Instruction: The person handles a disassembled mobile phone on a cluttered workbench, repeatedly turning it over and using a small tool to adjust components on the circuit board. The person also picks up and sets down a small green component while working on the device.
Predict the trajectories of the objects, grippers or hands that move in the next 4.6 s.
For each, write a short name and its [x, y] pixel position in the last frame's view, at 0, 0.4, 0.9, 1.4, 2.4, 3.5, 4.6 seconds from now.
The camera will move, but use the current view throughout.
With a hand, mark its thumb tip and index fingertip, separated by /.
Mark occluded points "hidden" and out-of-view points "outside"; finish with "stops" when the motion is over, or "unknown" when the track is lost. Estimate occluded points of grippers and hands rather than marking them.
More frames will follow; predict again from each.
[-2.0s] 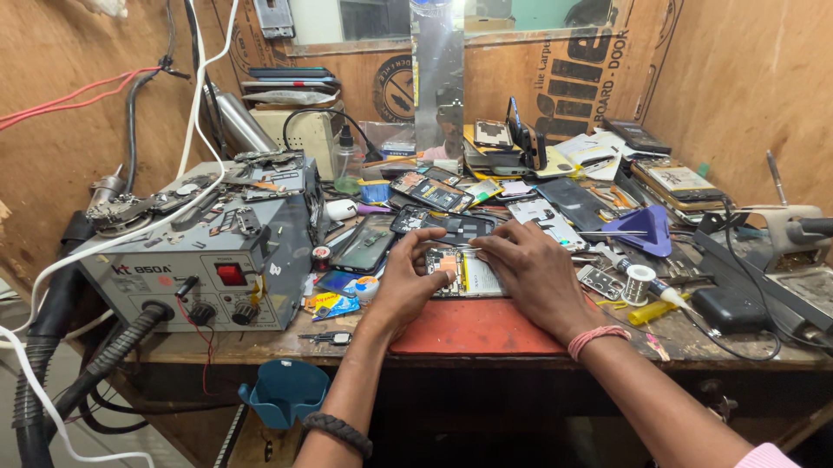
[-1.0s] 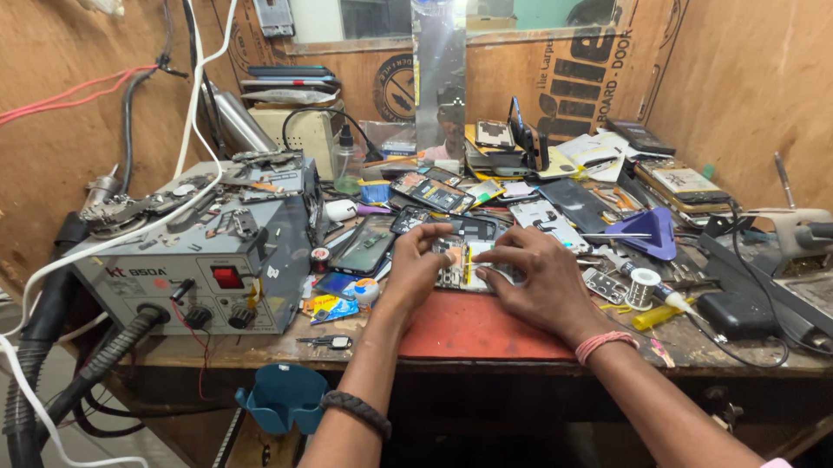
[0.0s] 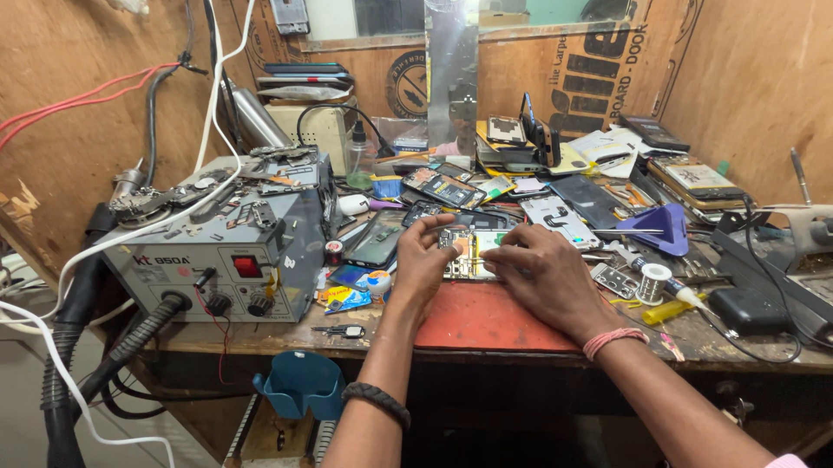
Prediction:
right hand: [491, 269]/[488, 259] [494, 271]/[487, 260] [491, 273]/[487, 261] [494, 275]/[486, 268] [491, 280]/[478, 273] [493, 279]/[478, 272] [493, 267]/[489, 256]

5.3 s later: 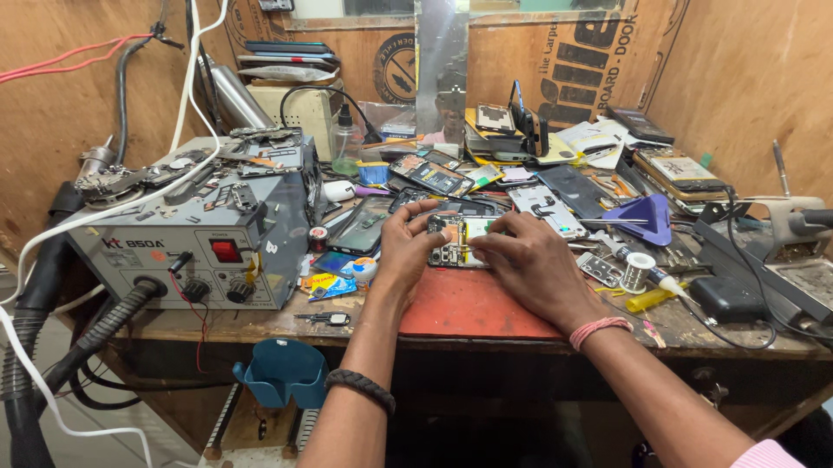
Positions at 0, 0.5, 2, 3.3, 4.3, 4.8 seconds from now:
right hand: [479, 256]/[474, 245] [484, 257]/[474, 246] [463, 238]/[455, 223] [465, 235]/[455, 221] [466, 239]/[455, 224] [471, 229]/[467, 215]

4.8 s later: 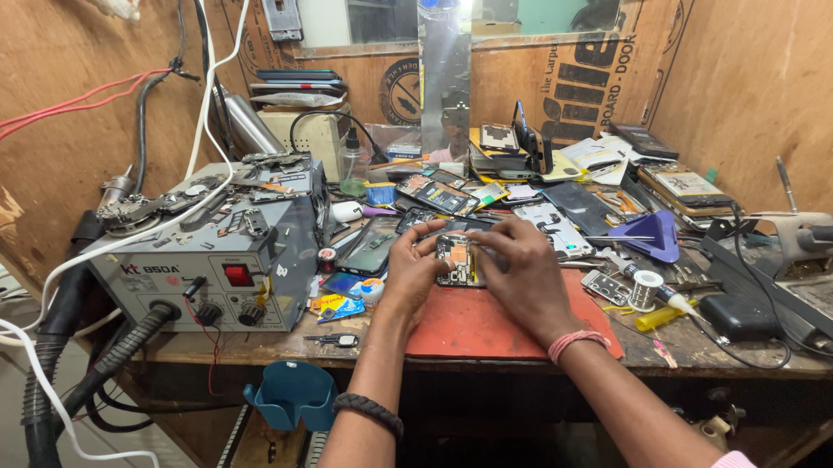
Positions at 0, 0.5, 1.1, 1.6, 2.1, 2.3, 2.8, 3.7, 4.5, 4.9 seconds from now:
left hand: [450, 266]/[445, 223] [452, 264]/[445, 222] [451, 264]/[445, 222] [451, 263]/[445, 221] [452, 263]/[445, 222] [453, 263]/[446, 221] [453, 264]/[446, 222] [454, 265]/[445, 225] [439, 249]/[447, 223] [437, 248]/[445, 223]
right hand: [476, 251]/[472, 237] [487, 243]/[490, 229] [482, 253]/[481, 239] [482, 252]/[481, 239] [480, 253]/[481, 240] [481, 252]/[480, 240] [480, 253]/[479, 242] [490, 244]/[492, 232] [477, 265]/[475, 257] [468, 266]/[466, 256]

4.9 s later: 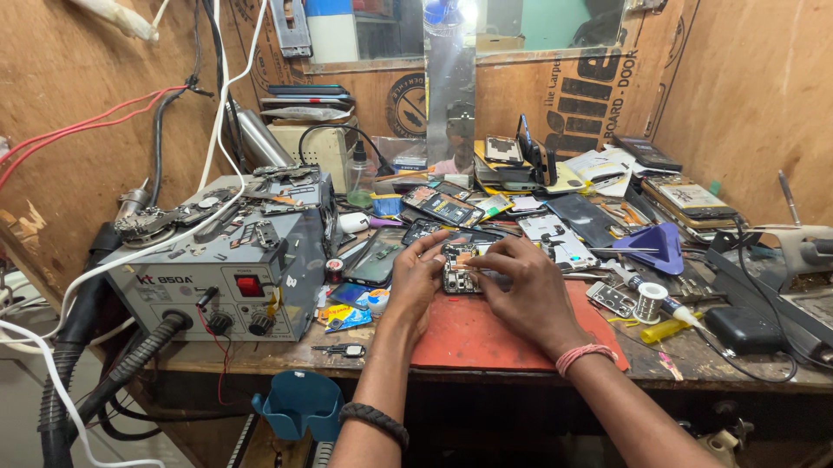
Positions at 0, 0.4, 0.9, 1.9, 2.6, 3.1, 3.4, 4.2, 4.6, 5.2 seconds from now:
right hand: [472, 275]/[470, 265] [472, 280]/[468, 270] [472, 279]/[468, 271] [472, 287]/[469, 280] [471, 286]/[468, 280] [471, 288]/[467, 279] [471, 289]/[466, 282] [490, 268]/[492, 262] [488, 275]/[490, 272] [488, 278]/[487, 274]

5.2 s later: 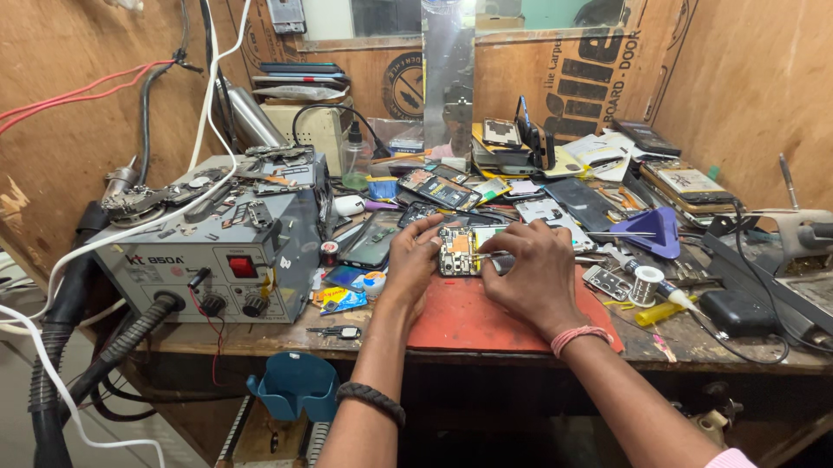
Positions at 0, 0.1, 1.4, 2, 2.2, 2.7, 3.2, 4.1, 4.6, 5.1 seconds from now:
thin metal tweezers: [492, 255] [492, 256] [493, 253] [494, 246] [486, 253] [482, 266] [484, 269] [482, 270] [477, 270] hidden
left hand: [439, 242]/[442, 218] [439, 240]/[442, 218] [438, 242]/[442, 217] [456, 254]/[446, 216] [450, 250]/[440, 214] [446, 249]/[438, 213] stops
right hand: [485, 262]/[483, 258] [486, 263]/[485, 258] [486, 261]/[486, 256] [483, 252]/[485, 241] [477, 257]/[478, 247] [473, 274]/[471, 267] [472, 274]/[475, 270] [474, 275]/[473, 273] [466, 278]/[463, 269] [468, 277]/[449, 267]

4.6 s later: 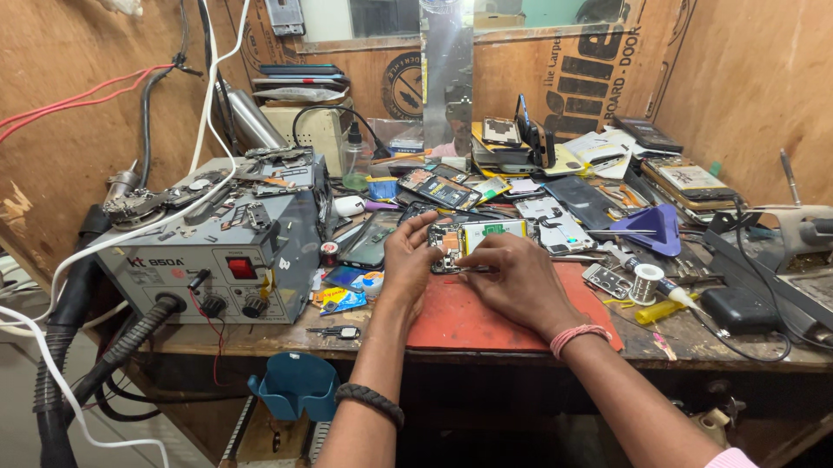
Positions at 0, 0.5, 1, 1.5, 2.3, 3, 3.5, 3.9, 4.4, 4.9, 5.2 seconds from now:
right hand: [465, 277]/[462, 267] [467, 276]/[448, 266] [465, 275]/[454, 267] [467, 275]/[451, 268] [468, 275]/[452, 269] [469, 276]/[453, 267] [472, 256]/[469, 244] [485, 240]/[482, 222] [485, 242]/[478, 228] stops

